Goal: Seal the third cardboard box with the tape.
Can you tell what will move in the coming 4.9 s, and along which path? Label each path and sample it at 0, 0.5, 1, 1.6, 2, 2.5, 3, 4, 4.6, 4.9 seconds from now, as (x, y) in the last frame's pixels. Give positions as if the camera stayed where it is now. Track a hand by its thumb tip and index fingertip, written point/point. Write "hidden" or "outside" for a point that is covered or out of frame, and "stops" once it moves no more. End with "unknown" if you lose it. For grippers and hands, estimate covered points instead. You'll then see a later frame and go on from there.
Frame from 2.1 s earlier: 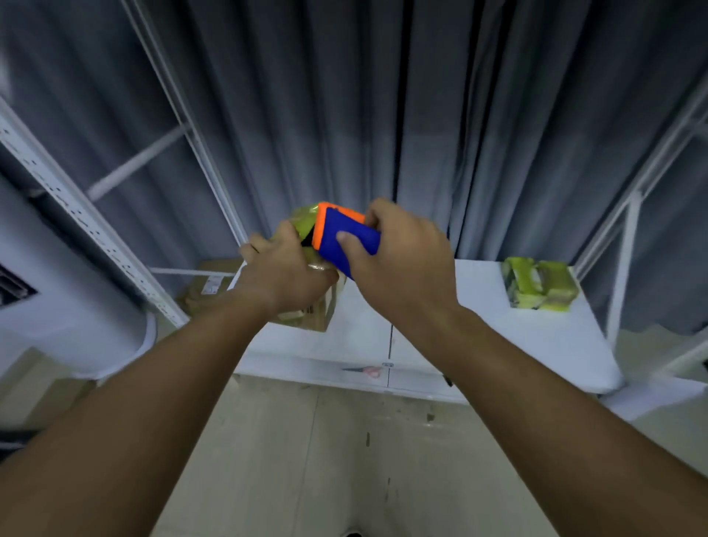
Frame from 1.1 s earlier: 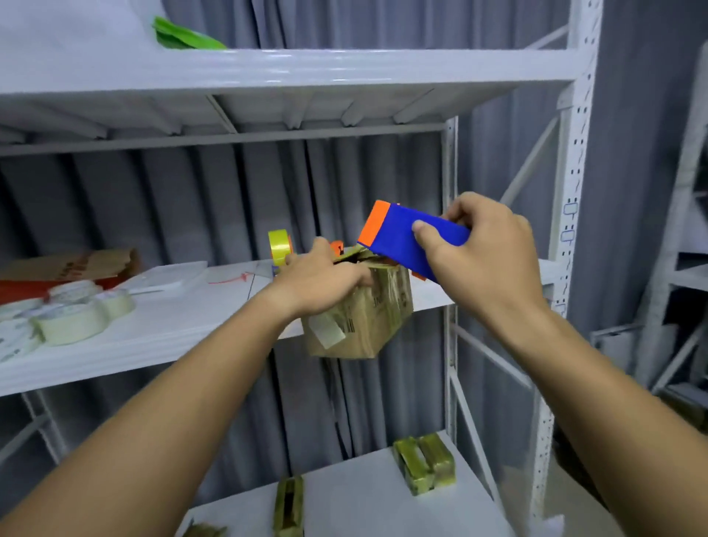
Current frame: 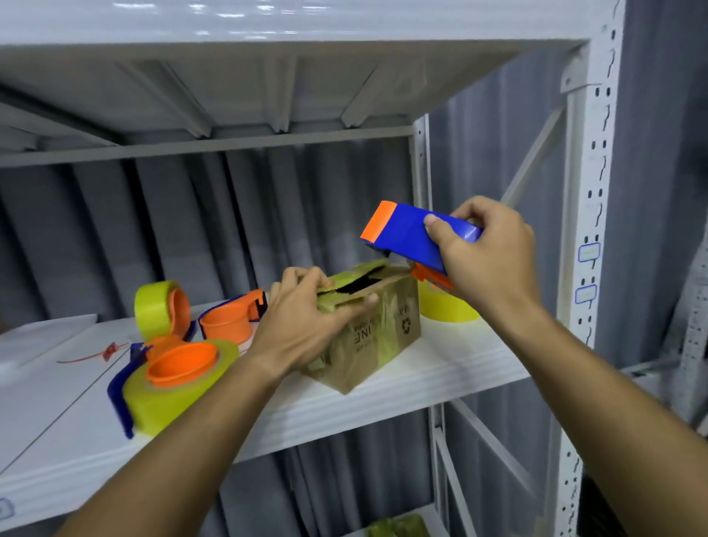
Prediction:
blue and orange tape dispenser with clear tape: (418, 241) (429, 236) (404, 238) (385, 243) stops
left hand: (372, 295)/(335, 301) (338, 287)/(334, 268) (333, 277)/(344, 281) (313, 250)/(331, 266) (321, 255)/(332, 265) (319, 254)/(334, 263) (325, 270)/(336, 269) (316, 260)/(325, 261) (330, 270)/(329, 269) (331, 268)/(330, 267)
right hand: (435, 214)/(454, 236) (438, 198)/(457, 221) (402, 192)/(411, 211) (373, 202)/(382, 212) (370, 201)/(381, 208) (375, 197)/(383, 205) (375, 198)/(381, 209) stops

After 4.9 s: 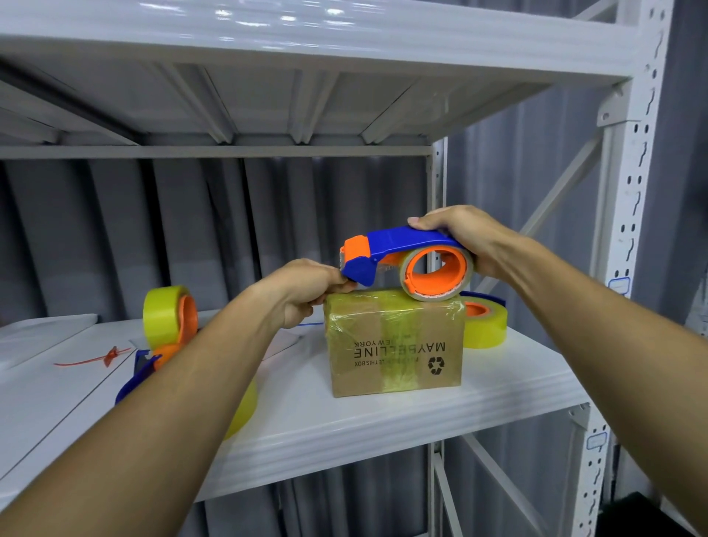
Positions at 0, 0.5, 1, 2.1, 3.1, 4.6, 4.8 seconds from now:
blue and orange tape dispenser with clear tape: (407, 260) (402, 263) (396, 263) (383, 266) (383, 265) (416, 261) (416, 262)
left hand: (353, 285)/(352, 284) (328, 287)/(329, 286) (319, 283)/(318, 286) (317, 314)/(327, 316) (344, 295)/(334, 305) (356, 291)/(349, 327) (391, 306)/(364, 315)
right hand: (408, 217)/(411, 232) (399, 221)/(405, 232) (390, 224)/(401, 234) (375, 230)/(379, 244) (374, 227)/(383, 239) (406, 223)/(415, 233) (406, 223)/(418, 233)

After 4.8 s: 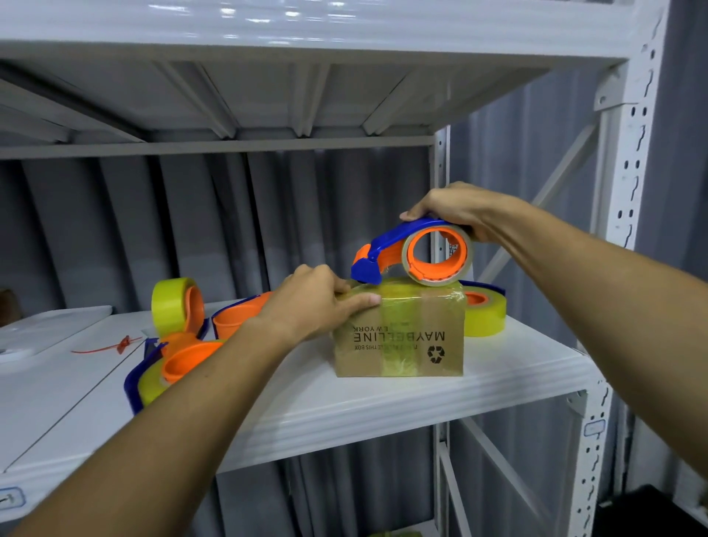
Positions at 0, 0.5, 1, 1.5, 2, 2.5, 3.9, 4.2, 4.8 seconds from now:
small taped Maybelline cardboard box: (398, 329) (398, 328) (401, 328) (366, 325) (368, 326) (367, 328) (366, 328) (363, 326) (386, 325)
blue and orange tape dispenser with clear tape: (412, 251) (449, 246) (454, 254) (485, 251) (485, 261) (486, 269) (493, 287) (510, 278) (508, 262)
left hand: (383, 294)/(359, 303) (379, 298)/(346, 311) (381, 299)/(385, 283) (353, 310)/(358, 282) (394, 301)/(394, 274) (426, 307)/(414, 279) (432, 279)/(405, 291) (436, 277)/(406, 287) (406, 297)/(392, 294)
right hand: (401, 212)/(414, 223) (440, 207)/(457, 219) (445, 217)/(460, 230) (475, 215)/(485, 229) (480, 224)/(484, 238) (478, 232)/(489, 249) (467, 259)/(495, 263) (487, 251)/(515, 254) (491, 224)/(516, 238)

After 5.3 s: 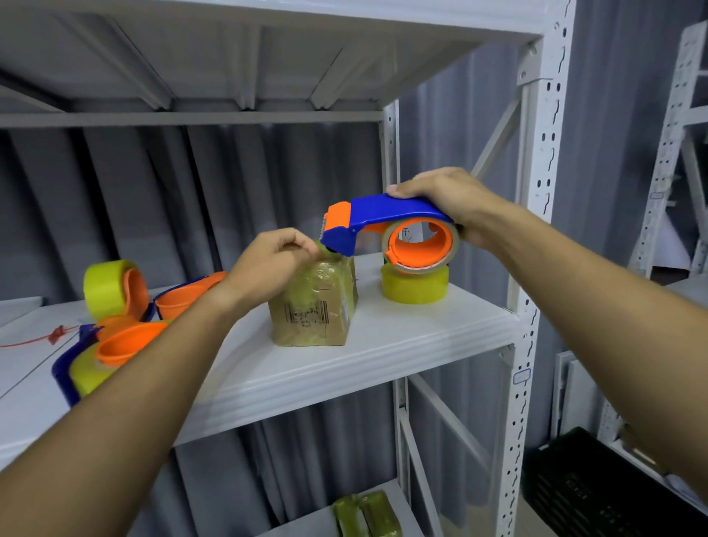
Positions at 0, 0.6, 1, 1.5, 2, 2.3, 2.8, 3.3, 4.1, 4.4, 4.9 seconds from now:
blue and orange tape dispenser with clear tape: (391, 229) (347, 230) (334, 231) (372, 241) (363, 246) (357, 246) (357, 250) (357, 254) (398, 258) (397, 259) (415, 258)
left hand: (311, 252)/(322, 254) (282, 242)/(295, 240) (274, 255)/(279, 257) (271, 252)/(269, 274) (258, 254)/(263, 272) (256, 255)/(251, 241) (257, 267)/(254, 262) (271, 269)/(282, 262) (298, 260)/(283, 275) (311, 265)/(326, 261) (321, 265)/(325, 266)
right hand: (384, 185)/(393, 199) (347, 183)/(360, 207) (332, 184)/(348, 207) (370, 198)/(386, 218) (356, 203)/(371, 223) (344, 200)/(360, 222) (342, 209)/(357, 223) (344, 212)/(358, 228) (383, 214)/(405, 230) (385, 217)/(405, 233) (403, 219)/(429, 236)

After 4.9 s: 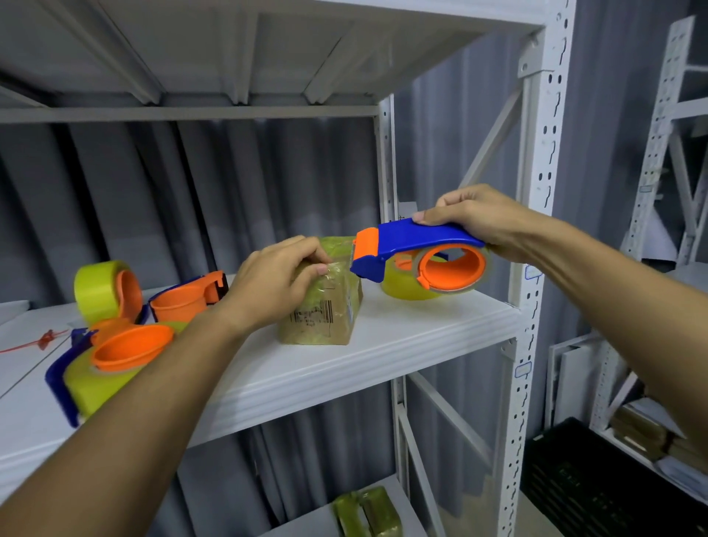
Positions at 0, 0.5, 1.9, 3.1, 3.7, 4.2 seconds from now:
blue and orange tape dispenser with clear tape: (420, 254) (424, 256) (407, 257) (392, 295) (401, 238) (401, 233)
left hand: (323, 261)/(328, 263) (339, 264)/(336, 261) (342, 262)/(343, 262) (337, 264)/(337, 266) (350, 261)/(336, 271) (341, 273)/(321, 258)
right hand: (408, 214)/(434, 230) (414, 217)/(438, 234) (373, 226)/(400, 223) (383, 256)/(391, 247) (378, 205)/(408, 198) (377, 196)/(408, 198)

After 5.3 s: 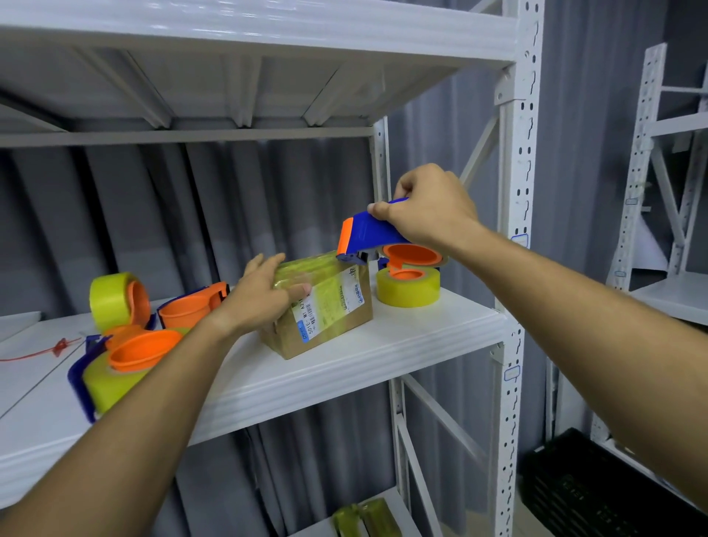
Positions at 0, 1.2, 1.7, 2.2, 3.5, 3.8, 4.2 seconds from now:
small taped Maybelline cardboard box: (316, 306) (320, 304) (327, 303) (331, 305) (328, 299) stops
blue and orange tape dispenser with clear tape: (387, 238) (388, 237) (398, 235) (376, 243) (374, 231) (370, 233) (366, 233)
left hand: (308, 283)/(282, 252) (267, 283)/(303, 254) (345, 289)/(338, 269) (299, 276)/(330, 256) (317, 240)/(333, 240) (314, 250)/(328, 249) (312, 251)/(329, 247)
right hand: (368, 199)/(403, 212) (369, 199)/(406, 214) (382, 194)/(421, 210) (359, 201)/(395, 220) (376, 184)/(391, 206) (370, 188)/(388, 209) (365, 190)/(385, 213)

